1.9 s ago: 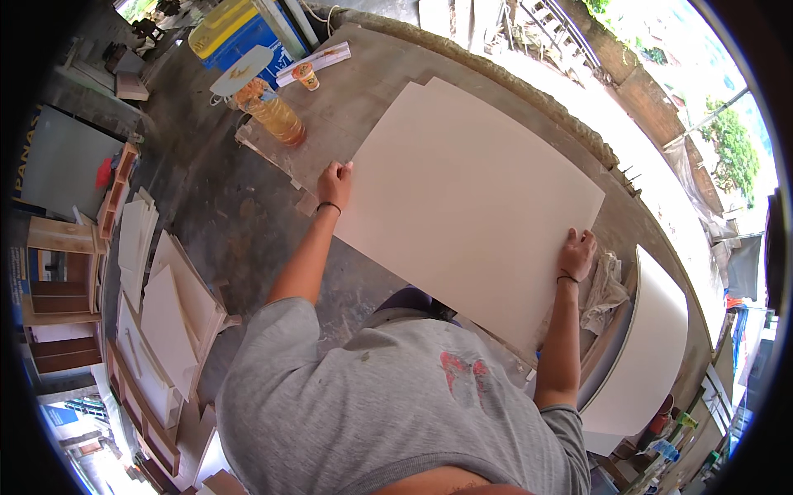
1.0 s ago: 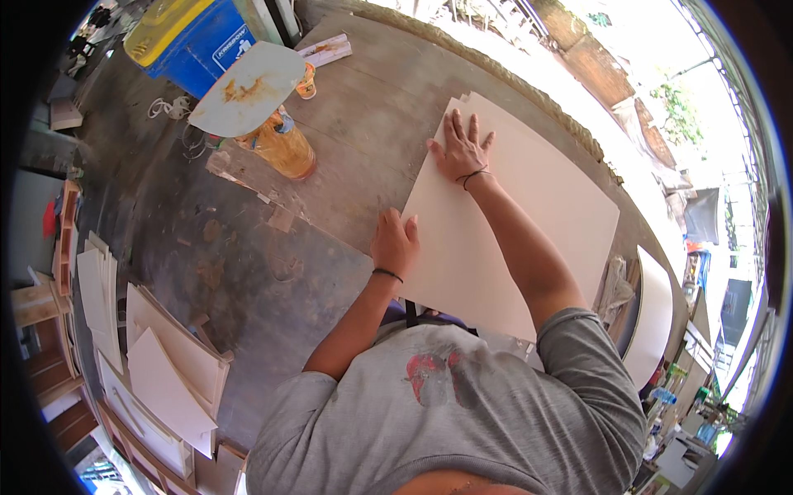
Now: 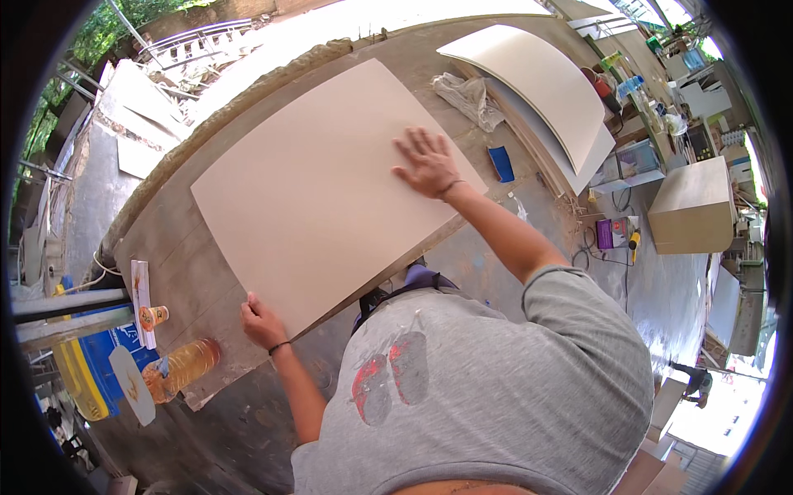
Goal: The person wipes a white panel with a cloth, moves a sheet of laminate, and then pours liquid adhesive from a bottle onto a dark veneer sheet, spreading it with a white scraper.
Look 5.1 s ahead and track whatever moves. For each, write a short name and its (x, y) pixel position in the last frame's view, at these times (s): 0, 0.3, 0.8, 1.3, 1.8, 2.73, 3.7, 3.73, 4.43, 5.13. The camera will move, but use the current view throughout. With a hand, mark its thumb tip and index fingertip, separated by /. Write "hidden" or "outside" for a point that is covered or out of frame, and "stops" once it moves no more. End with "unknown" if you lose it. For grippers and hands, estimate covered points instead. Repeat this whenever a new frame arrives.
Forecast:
white laminated panel: (332, 192) (329, 191) (322, 200) (325, 188) (325, 188) (337, 202) (349, 201) stops
white cloth bundle: (468, 99) (462, 94) (455, 75) (493, 100) (402, 160) (428, 167) (431, 209) (432, 205) (404, 136) (334, 62)
left hand: (251, 293)/(257, 306) (262, 311)/(266, 325) (270, 346)/(276, 350) (284, 248)/(262, 243) (409, 220)/(424, 191) (365, 200)/(328, 167) (279, 122)/(263, 127) (279, 121)/(264, 129) stops
right hand: (398, 165)/(402, 135) (462, 118)/(472, 97) (461, 91)/(466, 77) (510, 92)/(477, 84) (425, 150)/(415, 142) (436, 170)/(421, 154) (443, 217)/(429, 203) (443, 214)/(429, 198) (413, 132)/(394, 120) (348, 61)/(330, 52)

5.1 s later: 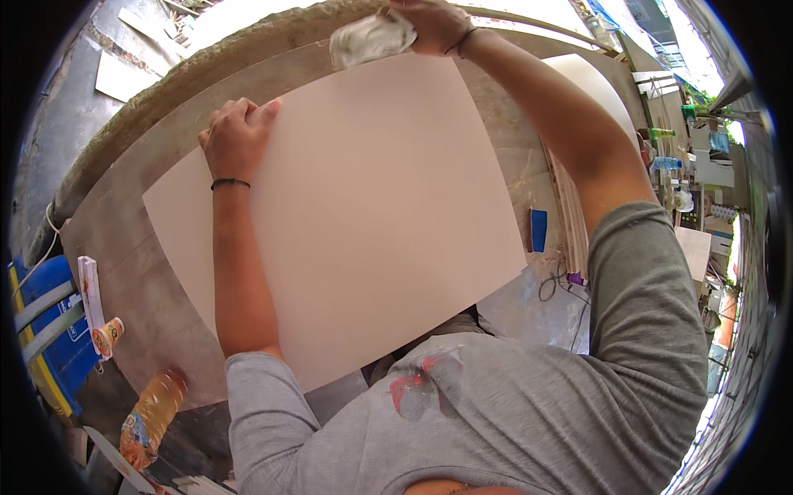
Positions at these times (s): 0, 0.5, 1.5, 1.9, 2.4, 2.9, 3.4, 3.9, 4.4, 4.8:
white laminated panel: (344, 213) (343, 209) (343, 219) (353, 216) (335, 205) (349, 196) (356, 175) (368, 194) (333, 203) (343, 213)
white cloth bundle: (387, 35) (455, 219) (463, 223) (455, 285) (473, 290) (334, 350) (276, 357) (247, 323) (300, 346) (208, 269)
left hand: (276, 103)/(253, 116) (273, 99)/(253, 113) (192, 206)/(151, 220) (204, 255)/(176, 263) (204, 259)/(181, 257) (205, 256)/(179, 234) (203, 248)/(178, 228) (165, 280)/(182, 254) (291, 371)/(256, 352) (289, 375)/(256, 355)
right hand: (407, 39)/(387, 17) (463, 230)/(446, 213) (483, 224)/(452, 217) (462, 280)/(447, 285) (473, 286)/(447, 290) (341, 343)/(321, 351) (287, 354)/(261, 356) (260, 317)/(232, 316) (305, 338)/(285, 334) (216, 260)/(190, 251)

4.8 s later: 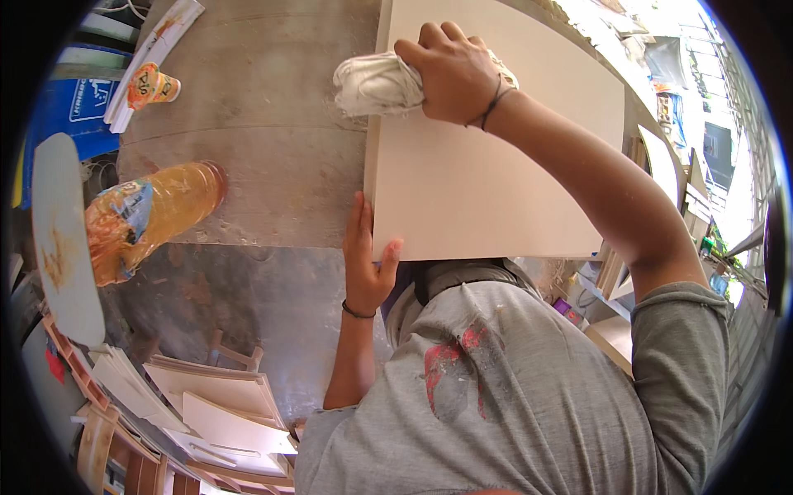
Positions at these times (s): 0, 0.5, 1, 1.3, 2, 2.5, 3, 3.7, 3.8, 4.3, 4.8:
white laminated panel: (502, 136) (493, 137) (507, 141) (505, 141) (505, 133) (497, 132) (496, 124) (491, 123) (488, 133) (488, 129) (486, 119)
white cloth bundle: (406, 83) outside (543, 241) (519, 188) (496, 64) (566, 104) (537, 148) (564, 223) (553, 243) (565, 100) (595, 163)
left hand: (395, 242)/(368, 202) (389, 236)/(363, 198) (394, 83)/(357, 67) (403, 88)/(373, 70) (398, 91)/(378, 98) (381, 49)/(348, 48) (414, 9)/(373, 20) (401, 7)/(351, 12) (406, 6)/(354, 10) (405, 11)/(355, 17) (393, 9)/(346, 18)
right hand: (425, 83)/(405, 55) outside (528, 222)/(522, 198) (513, 191)/(498, 169) (489, 76)/(469, 43) (540, 109)/(534, 76) (533, 164)/(521, 137) (548, 226)/(545, 198) (547, 253)/(545, 228) (558, 116)/(557, 88) (569, 173)/(570, 153)

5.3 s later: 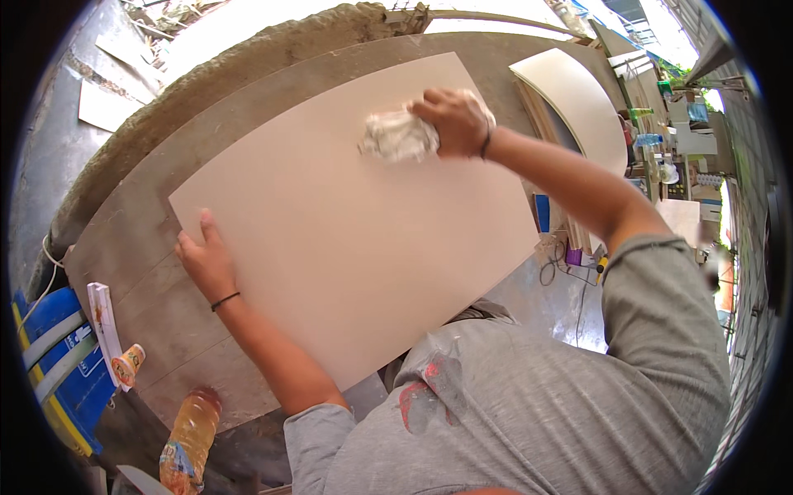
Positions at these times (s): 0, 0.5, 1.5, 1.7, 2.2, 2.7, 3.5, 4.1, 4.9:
white laminated panel: (359, 213) (360, 199) (352, 205) (361, 202) (361, 210) (357, 199) (353, 230) (375, 363) (394, 492)
white cloth bundle: (415, 131) (470, 194) (490, 56) (534, 100) (532, 134) (532, 134) hidden hidden hidden
left hand: (206, 210)/(189, 230) (205, 202)/(188, 223) (177, 217)/(172, 227) (182, 238)/(203, 237) (190, 267)/(221, 244) (221, 240)/(232, 221) (248, 327)/(253, 306) (340, 460)/(316, 432) outside
right hand: (430, 134)/(416, 114) (477, 201)/(466, 180) (481, 63)/(476, 47) (522, 105)/(522, 93) (480, 108)/(450, 121) (472, 97)/(443, 107) (483, 101)/(451, 109) (457, 185)/(422, 197) (323, 493)/(317, 478)

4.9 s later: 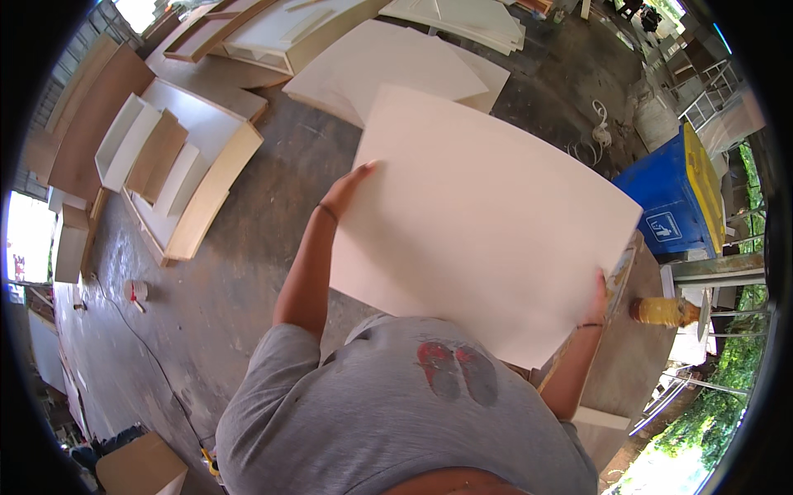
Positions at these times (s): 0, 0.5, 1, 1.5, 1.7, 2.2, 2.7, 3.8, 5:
white laminated panel: (477, 223) (421, 135) (406, 95) (400, 79) (401, 76) (401, 73) (408, 81) (405, 74) (412, 54)
left hand: (368, 164)/(378, 171) (320, 107)/(328, 122) (347, 64)/(348, 80) (359, 53)/(359, 67) (362, 52)/(361, 66) (360, 54)/(353, 65) unknown
right hand: (598, 270)/(580, 262) (527, 124)/(511, 131) (490, 111)/(481, 122) (473, 111)/(463, 122) (470, 107)/(462, 122) (461, 113)/(464, 134) (433, 122)/(443, 148) (274, 285)/(275, 283) (396, 151)/(401, 161)

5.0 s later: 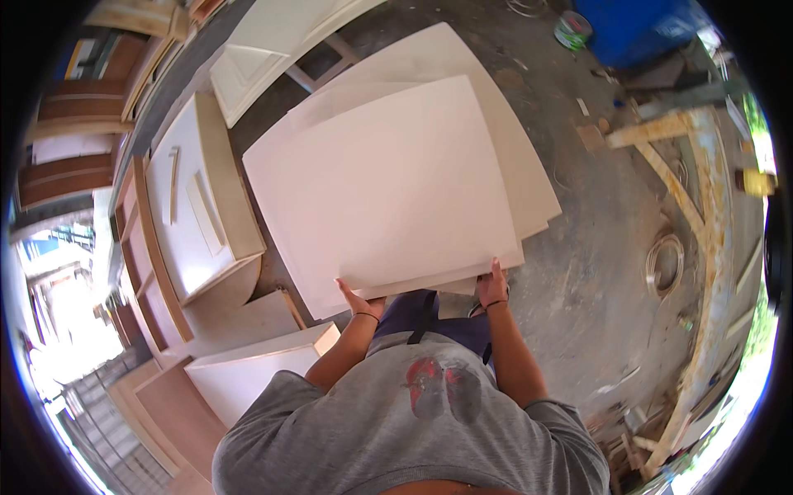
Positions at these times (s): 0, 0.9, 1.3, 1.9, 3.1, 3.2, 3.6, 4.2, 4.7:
white laminated panel: (396, 183) (379, 164) (389, 168) (389, 168) (416, 113) (416, 113) (416, 113) hidden hidden
flat wooden strip: hidden hidden hidden hidden (750, 266) (750, 266) (750, 266) (745, 251) (741, 248)
left hand: (335, 281)/(358, 268) (326, 263)/(349, 251) (319, 265)/(346, 258) (321, 264)/(348, 271) (534, 267)/(519, 265) (571, 274)/(557, 267) (680, 290)/(680, 271) (723, 260)/(729, 237) (720, 266)/(730, 252)
right hand: (492, 258)/(495, 249) (484, 237)/(486, 233) (501, 246)/(494, 248) (490, 236)/(484, 236) (491, 384)/(490, 381) (504, 381)/(503, 378) (569, 387)/(566, 384) (633, 399)/(632, 396) (658, 428)/(657, 427)

